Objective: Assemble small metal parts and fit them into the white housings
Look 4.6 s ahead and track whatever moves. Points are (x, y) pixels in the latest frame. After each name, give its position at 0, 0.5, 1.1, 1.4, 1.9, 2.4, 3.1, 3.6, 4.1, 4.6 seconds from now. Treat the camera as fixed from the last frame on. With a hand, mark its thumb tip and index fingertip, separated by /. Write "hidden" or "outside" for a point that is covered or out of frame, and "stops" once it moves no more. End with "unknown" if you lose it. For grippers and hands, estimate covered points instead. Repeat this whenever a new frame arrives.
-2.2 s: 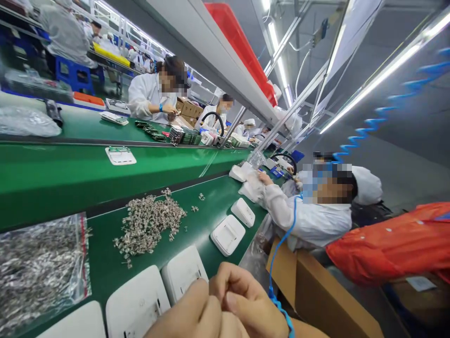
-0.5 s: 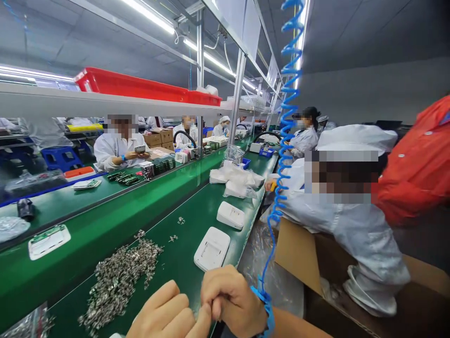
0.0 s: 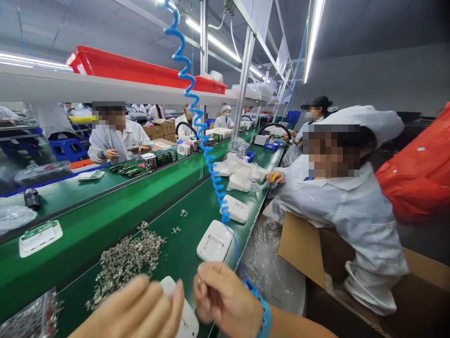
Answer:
small metal spring contact: hidden hidden (229, 282) (242, 327) (232, 239) (209, 247) (211, 247) hidden hidden hidden
right hand: (200, 264)/(206, 288) (232, 235)/(239, 246) (229, 274)/(239, 296) (248, 325)/(249, 330) (234, 239)/(230, 239) (209, 244)/(212, 246) (211, 245)/(212, 241) (220, 248)/(212, 250) stops

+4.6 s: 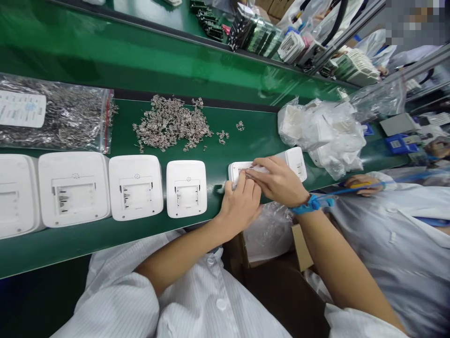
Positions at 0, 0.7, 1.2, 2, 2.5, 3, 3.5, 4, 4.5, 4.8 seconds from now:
white plastic housing: (250, 176) (250, 177) (249, 175) (249, 175) (250, 170) (238, 173) (217, 190) (145, 190) (120, 194) (120, 194)
white plastic housing: (294, 164) (294, 164) (294, 164) (294, 164) (294, 164) (294, 164) (294, 164) (294, 164) (293, 163) (241, 165)
white plastic housing: (186, 189) (186, 189) (186, 189) (186, 189) (186, 189) (186, 189) (186, 189) (80, 204) (47, 200) (47, 200)
white plastic housing: (136, 187) (136, 187) (136, 187) (136, 187) (136, 187) (136, 187) (132, 191) (21, 198) outside outside
white plastic housing: (75, 188) (75, 188) (75, 188) (75, 188) (75, 188) (75, 188) (75, 188) outside outside outside
white plastic housing: (15, 195) (15, 195) (15, 195) (15, 195) (15, 195) (15, 195) (15, 195) outside outside hidden
left hand: (261, 202)/(255, 187) (263, 202)/(255, 190) (262, 203)/(255, 189) (256, 198)/(255, 190) (261, 200)/(258, 186) (247, 230)/(253, 210) (161, 225)/(138, 202) (65, 237)/(14, 217) (248, 190)/(244, 185) (258, 193)/(251, 177)
right hand: (254, 177)/(245, 172) (249, 169)/(248, 165) (248, 169)/(247, 165) (247, 170)/(248, 165) (254, 163)/(257, 164) (215, 221)/(234, 208) (200, 227)/(203, 211) (107, 257)/(114, 220) (285, 166)/(291, 162) (240, 148)/(235, 146)

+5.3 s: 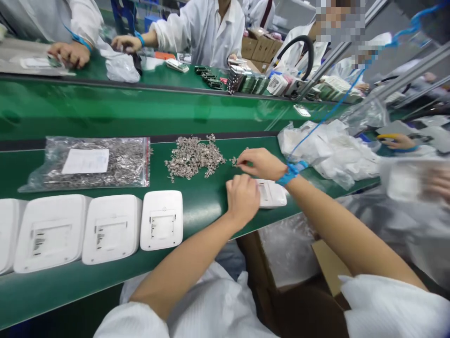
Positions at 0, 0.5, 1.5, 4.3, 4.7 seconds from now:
white plastic housing: (266, 193) (264, 193) (262, 193) (205, 215) (205, 215)
right hand: (240, 167)/(238, 170) (260, 184)/(260, 186) (267, 191)/(258, 188) (265, 144)/(265, 141) (263, 146)/(261, 142)

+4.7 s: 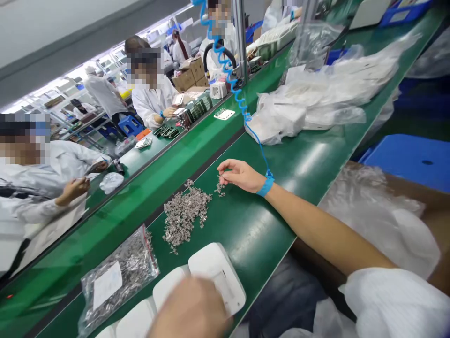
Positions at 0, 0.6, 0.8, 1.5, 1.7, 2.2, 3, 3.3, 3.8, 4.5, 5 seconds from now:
small metal spring contact: (219, 174) (223, 168) (223, 169) (221, 170) (220, 171) (224, 172) (223, 169) (213, 167) (222, 173) stops
left hand: (226, 283)/(238, 271) (227, 172)/(220, 167) (227, 172)/(224, 170) (219, 172)/(216, 172) (218, 174)/(220, 175) (223, 174)/(223, 176) (222, 172)/(223, 175) (211, 170)/(210, 170) (222, 174)/(221, 174) (218, 172)/(214, 172) (221, 169)/(218, 171)
right hand: (221, 176)/(220, 170) (226, 171)/(224, 168) (226, 171)/(225, 168) (226, 167)/(229, 166) (226, 168)/(228, 167) (227, 168)/(231, 166) (226, 170)/(231, 166) (230, 185)/(230, 179) (222, 175)/(224, 172) (222, 171)/(226, 170) (222, 169)/(227, 169)

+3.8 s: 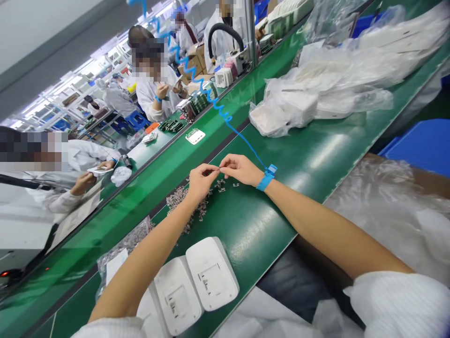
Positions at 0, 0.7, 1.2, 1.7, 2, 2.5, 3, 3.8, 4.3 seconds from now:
right hand: (219, 171)/(222, 167) (219, 167)/(223, 165) (218, 165)/(225, 164) (222, 164)/(226, 164) (234, 168)/(232, 169) (220, 168)/(224, 166) (220, 165)/(228, 163) (222, 164)/(228, 159) (221, 166)/(221, 164)

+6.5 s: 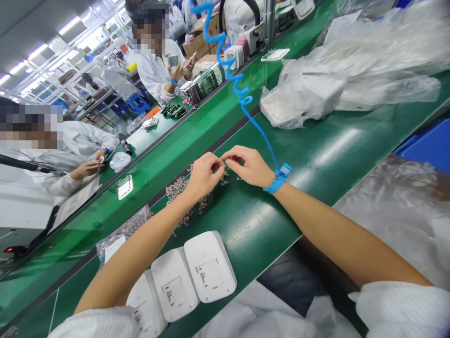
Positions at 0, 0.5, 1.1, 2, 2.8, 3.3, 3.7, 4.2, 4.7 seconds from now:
small metal spring contact: hidden hidden hidden hidden hidden (231, 208) (234, 207) (217, 186) (215, 181)
left hand: (221, 167)/(223, 169) (223, 162)/(223, 162) (223, 167)/(226, 170) (227, 170)/(221, 168) (225, 162)/(222, 162) (220, 171)/(219, 170) (230, 207)/(231, 210) (216, 190)/(216, 191) (210, 183)/(213, 184)
right hand: (226, 162)/(222, 161) (227, 161)/(231, 163) (227, 163)/(227, 159) (226, 167)/(228, 161) (223, 166)/(225, 158) (229, 163)/(228, 163) (226, 172)/(225, 174) (219, 187)/(219, 183) (219, 181)/(221, 178)

